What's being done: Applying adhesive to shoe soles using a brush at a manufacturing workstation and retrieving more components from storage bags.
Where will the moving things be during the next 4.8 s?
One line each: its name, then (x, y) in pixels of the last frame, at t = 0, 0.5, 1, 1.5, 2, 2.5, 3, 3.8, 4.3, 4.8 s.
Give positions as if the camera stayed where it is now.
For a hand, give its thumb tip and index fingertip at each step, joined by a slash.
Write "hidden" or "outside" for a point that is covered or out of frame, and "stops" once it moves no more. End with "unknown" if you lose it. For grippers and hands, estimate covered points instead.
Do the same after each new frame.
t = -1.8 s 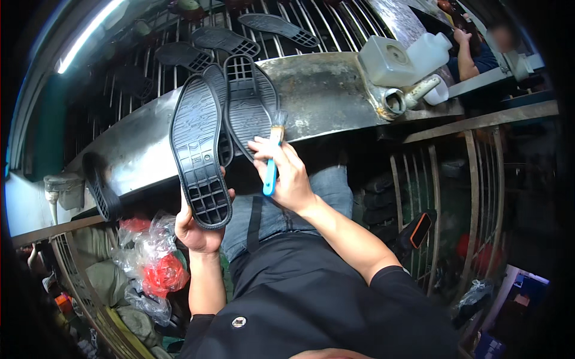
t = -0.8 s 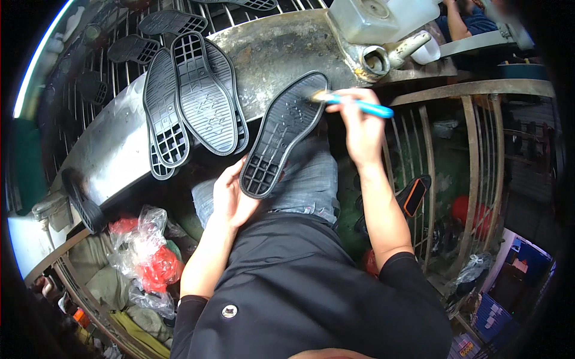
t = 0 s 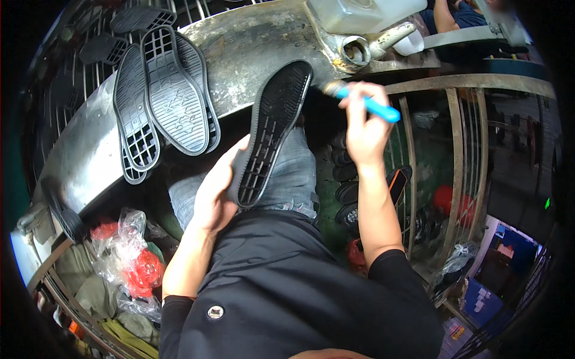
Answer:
blue-handled glue brush: (361, 101) (287, 117) (299, 125) (349, 67) (325, 85) (285, 178) (319, 96) (277, 58) (275, 58) (286, 53)
black rubber shoe sole: (273, 131) (261, 121) (261, 130) (265, 133) (258, 134) (252, 140) (255, 141) outside outside outside
left hand: (225, 163)/(252, 138) (210, 153)/(237, 138) (209, 155)/(232, 133) (213, 163)/(239, 134) (209, 157)/(234, 131) (207, 153)/(237, 134) (213, 156)/(237, 132) outside (248, 8)/(248, 1) (153, 80)/(159, 69)
right hand: (352, 91)/(353, 89) (278, 119)/(282, 107) (283, 130)/(288, 130) (332, 63)/(336, 65) (319, 83)/(318, 80) (267, 180)/(267, 175) (310, 91)/(314, 94) (264, 56)/(275, 43) (261, 55)/(274, 42) (274, 52)/(279, 46)

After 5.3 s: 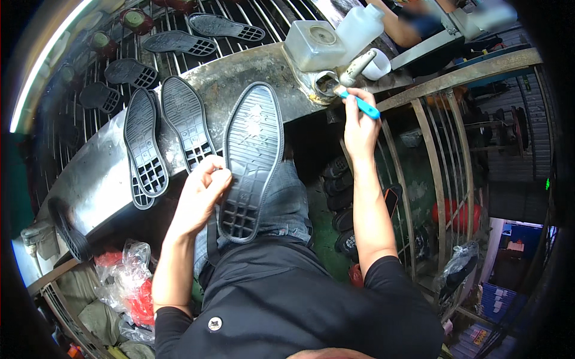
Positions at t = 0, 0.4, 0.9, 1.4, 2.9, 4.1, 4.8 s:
blue-handled glue brush: (355, 101) (356, 112) (279, 127) (327, 127) (310, 106) (289, 168) (262, 104)
black rubber shoe sole: (250, 162) (252, 156) (245, 159) (261, 159) (255, 157) (246, 154) (244, 20)
left hand: (226, 170)/(229, 169) (221, 182)/(239, 167) (212, 186)/(238, 176) (228, 193)/(248, 171) (215, 186)/(236, 167) (208, 176)/(231, 155) (241, 20)/(235, 16)
right hand: (348, 96)/(347, 95) (353, 106)/(349, 103) (273, 125)/(270, 120) (325, 121)/(325, 119) (301, 100)/(306, 104) (279, 170)/(278, 170) (248, 105)/(257, 90)

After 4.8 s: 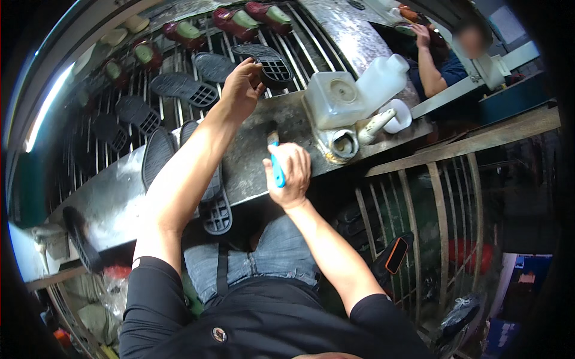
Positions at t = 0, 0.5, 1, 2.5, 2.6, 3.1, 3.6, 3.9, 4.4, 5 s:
blue-handled glue brush: (277, 160) (274, 159) (250, 180) (294, 195) (299, 186) (322, 198) (352, 182) (265, 243) (303, 190) (338, 172)
black rubber shoe sole: (158, 157) (158, 157) (171, 175) (265, 210) (264, 210) (269, 215) (267, 204) (266, 202) (264, 206) (264, 209)
left hand: (259, 64)/(255, 56) (231, 132)/(229, 105) (169, 217)/(151, 198) (225, 227)/(251, 220) (224, 227)/(249, 219) (229, 239)/(253, 218) (222, 225)/(245, 212) (221, 229)/(240, 216) (221, 229)/(239, 209) (218, 226)/(241, 210)
right hand: (263, 159)/(272, 146) (261, 158)/(270, 145) (240, 182)/(243, 166) (297, 191)/(293, 185) (293, 187)/(292, 181) (314, 191)/(317, 188) (340, 173)/(339, 169) (252, 249)/(257, 234) (295, 186)/(300, 189) (336, 161)/(334, 162)

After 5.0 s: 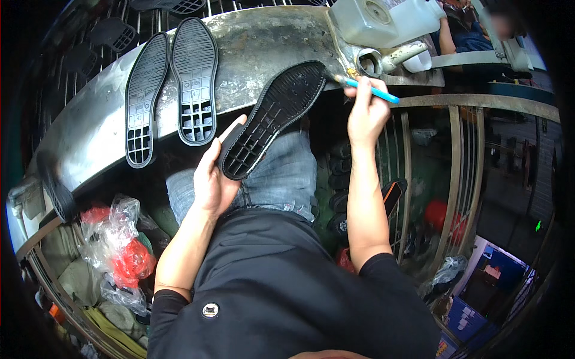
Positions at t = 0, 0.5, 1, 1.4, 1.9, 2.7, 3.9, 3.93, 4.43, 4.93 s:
blue-handled glue brush: (363, 88) (256, 186) (303, 97) (286, 61) (285, 62) (251, 65) stops
black rubber shoe sole: (272, 118) (264, 121) (237, 65) outside outside stops
left hand: (214, 136)/(243, 119) (215, 137)/(248, 126) (195, 86)/(221, 67) outside outside (169, 41)/(175, 34) (155, 33)/(164, 28) stops
right hand: (360, 77)/(356, 79) (244, 189)/(247, 171) (297, 87)/(297, 83) (270, 58)/(280, 43) (268, 62)/(280, 46) (344, 80)/(340, 64) (380, 161)/(374, 134) (380, 162)/(373, 134) (380, 165)/(373, 137) (378, 166)/(371, 138)

